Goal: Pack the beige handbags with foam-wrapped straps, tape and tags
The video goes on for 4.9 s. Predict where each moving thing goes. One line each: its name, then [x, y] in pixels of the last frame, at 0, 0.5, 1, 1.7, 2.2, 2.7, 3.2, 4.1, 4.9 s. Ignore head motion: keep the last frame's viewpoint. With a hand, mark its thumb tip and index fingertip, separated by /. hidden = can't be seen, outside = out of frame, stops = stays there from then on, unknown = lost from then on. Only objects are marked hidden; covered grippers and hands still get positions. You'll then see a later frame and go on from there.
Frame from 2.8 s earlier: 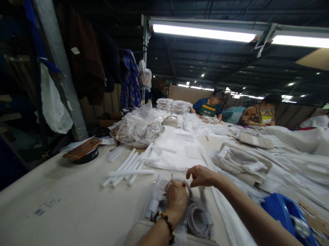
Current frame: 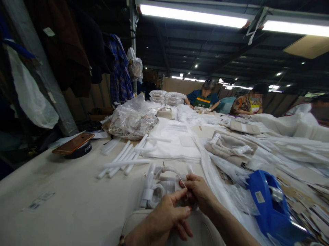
beige handbag with foam-wrapped straps: [174, 229] [174, 229] [174, 229] [174, 229] [174, 229] [174, 229] [174, 229] [174, 226] [172, 240]
brown and white hang tag: [188, 195] [185, 190] [181, 182] [178, 192] [179, 194] [176, 195] [180, 177] [186, 167] [180, 177]
left hand: [195, 212]/[195, 196] [184, 187]/[186, 183] [178, 182]/[178, 173] [176, 194]/[176, 184] [177, 197]/[177, 187] [174, 201]/[175, 188] [177, 168]/[179, 164] [175, 179]/[178, 180] [142, 209]/[140, 193]
right hand: [180, 183]/[186, 185] [183, 180]/[184, 186] [184, 179]/[187, 179] [182, 172]/[179, 169] [177, 173]/[180, 174] [176, 172]/[178, 172] [185, 178]/[182, 185] [182, 168]/[182, 171] [210, 226]/[205, 214]

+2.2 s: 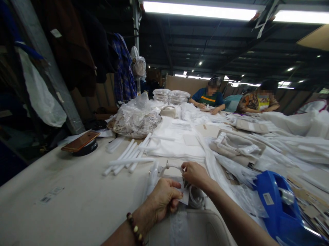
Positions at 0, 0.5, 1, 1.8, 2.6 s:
beige handbag with foam-wrapped straps: [178, 224] [178, 224] [178, 224] [178, 225] [176, 238]
brown and white hang tag: [184, 193] [180, 194] [185, 176] [190, 166] [184, 175]
left hand: [181, 196]/[181, 186] [178, 200]/[180, 187] [181, 167]/[183, 163] [178, 177]/[182, 178] [146, 207]/[144, 191]
right hand: [181, 171]/[184, 173] [180, 171]/[182, 171] [190, 177]/[186, 184] [186, 167]/[186, 170] [215, 227]/[209, 214]

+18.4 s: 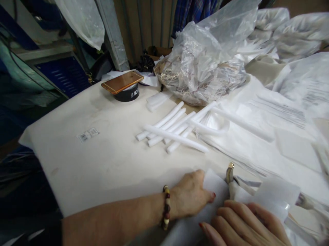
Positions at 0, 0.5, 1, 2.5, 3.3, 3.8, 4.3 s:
beige handbag with foam-wrapped straps: hidden hidden outside [211, 243] outside outside outside
flat white foam strip: [205, 208] [223, 188] hidden [188, 219] [198, 220] [205, 221] [199, 209]
left hand: [214, 198]/[204, 191] [226, 201]/[218, 198] [223, 209]/[233, 200] outside unknown

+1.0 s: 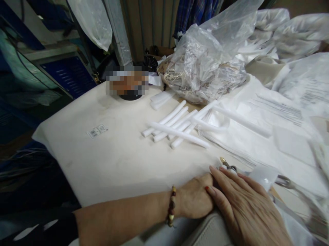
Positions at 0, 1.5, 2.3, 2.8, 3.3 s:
beige handbag with foam-wrapped straps: [224, 236] [215, 221] [225, 232] [232, 237] [223, 228]
flat white foam strip: hidden [197, 207] [202, 205] [206, 203] [203, 198]
left hand: [225, 195]/[235, 188] outside/[186, 242] unknown
right hand: [215, 188]/[207, 175] [217, 185]/[205, 182] [217, 182]/[204, 185] [214, 182]/[207, 188] [216, 184]/[206, 188]

